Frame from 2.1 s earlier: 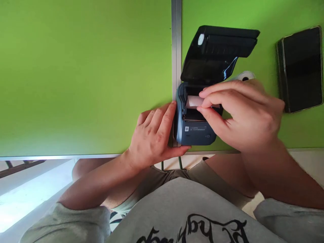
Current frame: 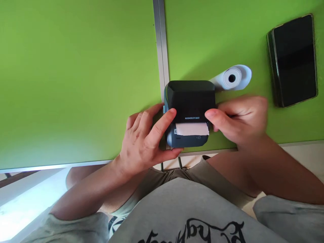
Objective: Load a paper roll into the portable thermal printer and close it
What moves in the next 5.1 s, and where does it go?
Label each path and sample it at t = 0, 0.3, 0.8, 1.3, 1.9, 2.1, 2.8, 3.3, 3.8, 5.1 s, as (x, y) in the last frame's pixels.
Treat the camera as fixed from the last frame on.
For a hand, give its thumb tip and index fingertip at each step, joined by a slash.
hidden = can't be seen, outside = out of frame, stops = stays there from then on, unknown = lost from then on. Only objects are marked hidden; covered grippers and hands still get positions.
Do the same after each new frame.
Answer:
white paper roll with wide black core: (192, 129) (192, 129) (192, 129) (192, 129) (192, 129) (192, 129) (192, 129) (192, 129) (192, 129) (188, 108)
left hand: (182, 147)/(175, 108) (183, 149)/(176, 108) (181, 147)/(177, 116) (181, 145)/(177, 115) (186, 150)/(167, 105) (184, 150)/(168, 103) (188, 153)/(170, 103) (187, 150)/(169, 102) (187, 150)/(172, 104) (184, 150)/(172, 110)
right hand: (196, 115)/(224, 130) (197, 111)/(233, 117) (196, 114)/(233, 125) (197, 114)/(233, 125) (197, 113)/(230, 123) (197, 113)/(230, 124) (199, 126)/(233, 124) (202, 118)/(230, 121) (201, 124)/(227, 119) (199, 99)/(198, 100)

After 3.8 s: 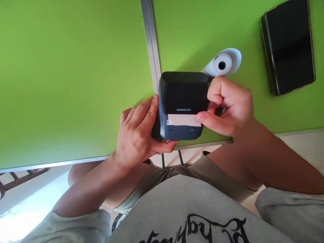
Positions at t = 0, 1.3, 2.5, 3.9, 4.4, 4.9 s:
dark portable thermal printer: (183, 105) (179, 98) stops
white paper roll with wide black core: (184, 120) (180, 100) hidden (242, 37) (239, 22) (239, 22)
left hand: (181, 142)/(164, 96) (179, 143)/(164, 102) (174, 138)/(168, 106) (173, 139)/(172, 110) stops
right hand: (193, 115)/(219, 109) (190, 90)/(190, 91) unknown

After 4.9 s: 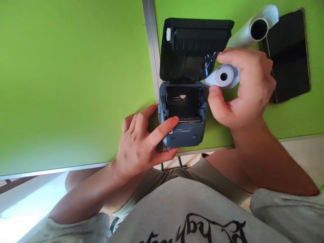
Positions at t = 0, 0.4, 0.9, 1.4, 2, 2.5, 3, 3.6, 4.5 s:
dark portable thermal printer: (183, 104) (182, 104) (182, 104) (183, 104) (183, 104) (183, 105) (180, 103) (182, 111) (182, 110)
white paper roll with narrow core: (221, 77) (217, 77) (218, 77) (222, 76) (222, 74) (224, 75) (198, 104) (192, 97) (190, 95)
right hand: (210, 90)/(214, 63) (210, 90)/(210, 50) (209, 89)/(210, 59) (208, 88)/(223, 54) (210, 88)/(224, 59) (212, 89)/(222, 57) (192, 115)/(198, 104) (189, 105)/(196, 102) (186, 104)/(190, 97)

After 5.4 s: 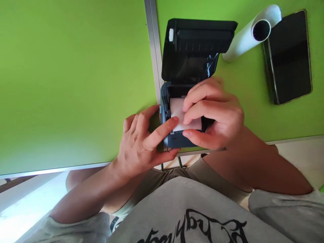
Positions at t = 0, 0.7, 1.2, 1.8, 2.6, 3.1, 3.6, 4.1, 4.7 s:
dark portable thermal printer: (183, 104) (183, 104) (183, 104) (183, 104) (184, 105) (186, 106) (185, 111) (186, 112) (189, 113)
white paper roll with narrow core: (184, 111) (185, 110) (185, 110) (185, 111) (186, 114) (186, 118) (190, 132) stops
left hand: (176, 145)/(176, 118) (178, 146)/(177, 121) (177, 146)/(176, 123) (177, 145)/(182, 118) (177, 147)/(179, 123) (177, 146)/(180, 123) (176, 144)/(182, 121) (176, 144)/(180, 115) (181, 148)/(166, 104)
right hand: (183, 128)/(188, 125) (198, 104)/(193, 108) (189, 118)/(184, 120) (188, 126)/(183, 121) (208, 106)/(213, 85) (227, 98)/(234, 54) unknown

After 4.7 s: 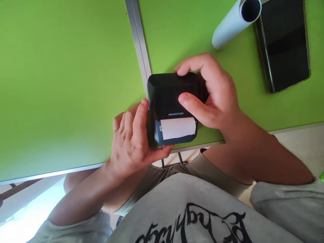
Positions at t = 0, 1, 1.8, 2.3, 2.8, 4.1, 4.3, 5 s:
dark portable thermal printer: (174, 108) (172, 109) (173, 109) (172, 109) (173, 109) (175, 108) (173, 103) (171, 101)
white paper roll with narrow core: (178, 128) (178, 128) (178, 128) (178, 128) (178, 128) (178, 128) (178, 128) (174, 106)
left hand: (173, 145)/(147, 100) (172, 144)/(143, 99) (175, 146)/(143, 113) (177, 143)/(148, 106) (177, 141)/(149, 102) (178, 145)/(150, 101) (181, 148)/(150, 99) (181, 148)/(151, 99)
right hand: (175, 104)/(177, 81) (175, 100)/(177, 84) (194, 87)/(180, 80) (189, 94)/(175, 75) (191, 112)/(167, 67) (182, 113)/(184, 67) unknown

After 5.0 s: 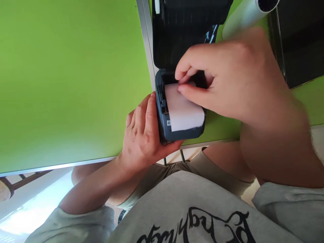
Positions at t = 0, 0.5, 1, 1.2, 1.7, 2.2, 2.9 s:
white paper roll with wide black core: (247, 14) (247, 14) (247, 14) (247, 14) (247, 14) (247, 14) (248, 24)
white paper roll with narrow core: (182, 100) (184, 94) (290, 50) (248, 57) (226, 54) (223, 63) (223, 63)
right hand: (179, 85)/(180, 80) (184, 94)/(175, 86) unknown

